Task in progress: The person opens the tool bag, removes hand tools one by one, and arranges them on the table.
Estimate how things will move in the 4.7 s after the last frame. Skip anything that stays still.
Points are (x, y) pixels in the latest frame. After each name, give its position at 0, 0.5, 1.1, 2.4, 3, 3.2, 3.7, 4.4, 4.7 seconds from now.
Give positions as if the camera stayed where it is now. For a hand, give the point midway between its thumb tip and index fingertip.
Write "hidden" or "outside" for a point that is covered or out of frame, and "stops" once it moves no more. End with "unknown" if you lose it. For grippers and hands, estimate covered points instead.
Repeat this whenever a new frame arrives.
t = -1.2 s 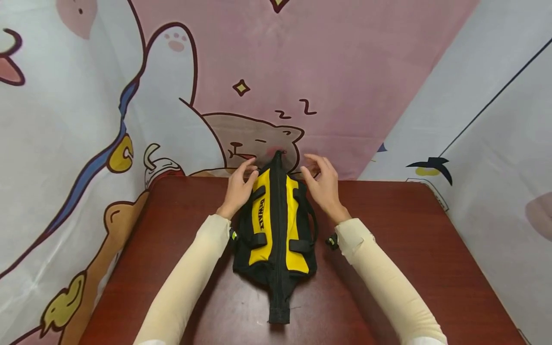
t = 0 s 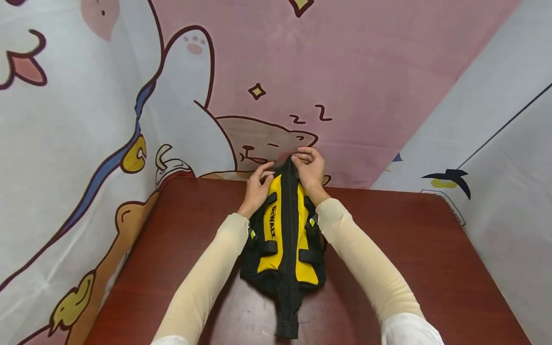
right hand: (300, 153) (300, 152) (299, 160) (301, 217) (300, 251) (299, 265) (302, 284) (308, 268) (318, 241)

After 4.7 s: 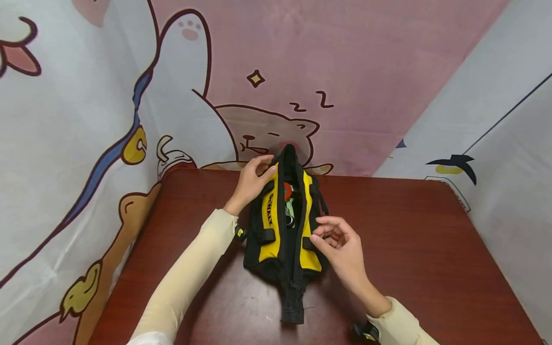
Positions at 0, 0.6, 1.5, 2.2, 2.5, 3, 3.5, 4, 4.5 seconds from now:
left hand: (280, 163) (296, 181) (270, 185) (257, 189) (259, 191) (262, 192) (266, 190) stops
right hand: (320, 230) (305, 219) (327, 224) (343, 225) (337, 221) (336, 209) (328, 180) (304, 165) (285, 171)

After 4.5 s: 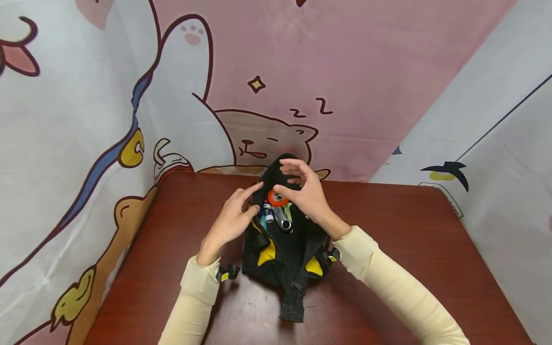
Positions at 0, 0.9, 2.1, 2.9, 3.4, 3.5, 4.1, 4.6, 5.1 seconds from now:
right hand: (284, 175) (280, 189) (281, 197) (280, 198) (279, 198) (279, 198) (281, 198) (283, 202) (283, 203)

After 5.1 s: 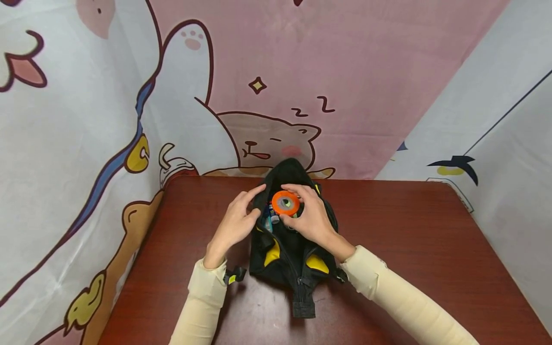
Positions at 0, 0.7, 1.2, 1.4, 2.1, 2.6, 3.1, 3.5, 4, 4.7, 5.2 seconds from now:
orange tape roll: (285, 203) (300, 196) (332, 193) (344, 194) (357, 208) (353, 214) (348, 221) stops
right hand: (288, 203) (304, 197) (337, 193) (349, 195) (361, 208) (358, 215) (355, 220) (355, 222) (359, 215) (357, 187) (338, 183)

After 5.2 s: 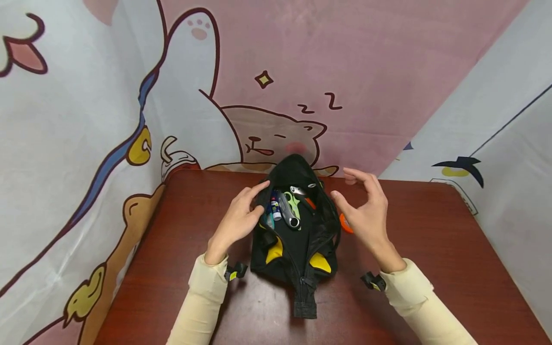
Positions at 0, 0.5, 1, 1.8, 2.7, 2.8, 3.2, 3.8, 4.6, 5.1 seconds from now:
right hand: (344, 182) (316, 178) (294, 186) (289, 199) (287, 209) (287, 210) (286, 212) (285, 212) (289, 208) (291, 206)

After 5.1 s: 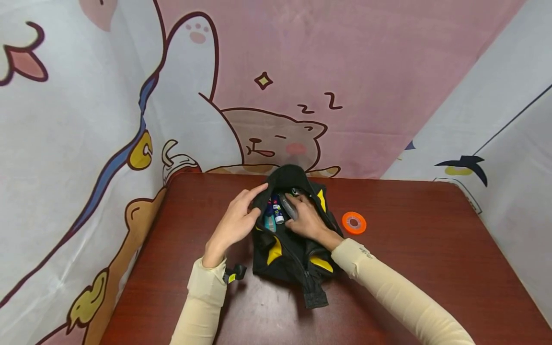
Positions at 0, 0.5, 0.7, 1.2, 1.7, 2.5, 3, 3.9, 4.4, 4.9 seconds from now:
silver utility knife: (289, 208) (291, 204) (293, 203) (294, 201) (308, 195) (365, 194) (383, 207) (381, 217) (377, 220) (376, 220)
right hand: (292, 207) (295, 204) (298, 203) (300, 203) (315, 197) (371, 196) (388, 207) (387, 219) (383, 221) (383, 223)

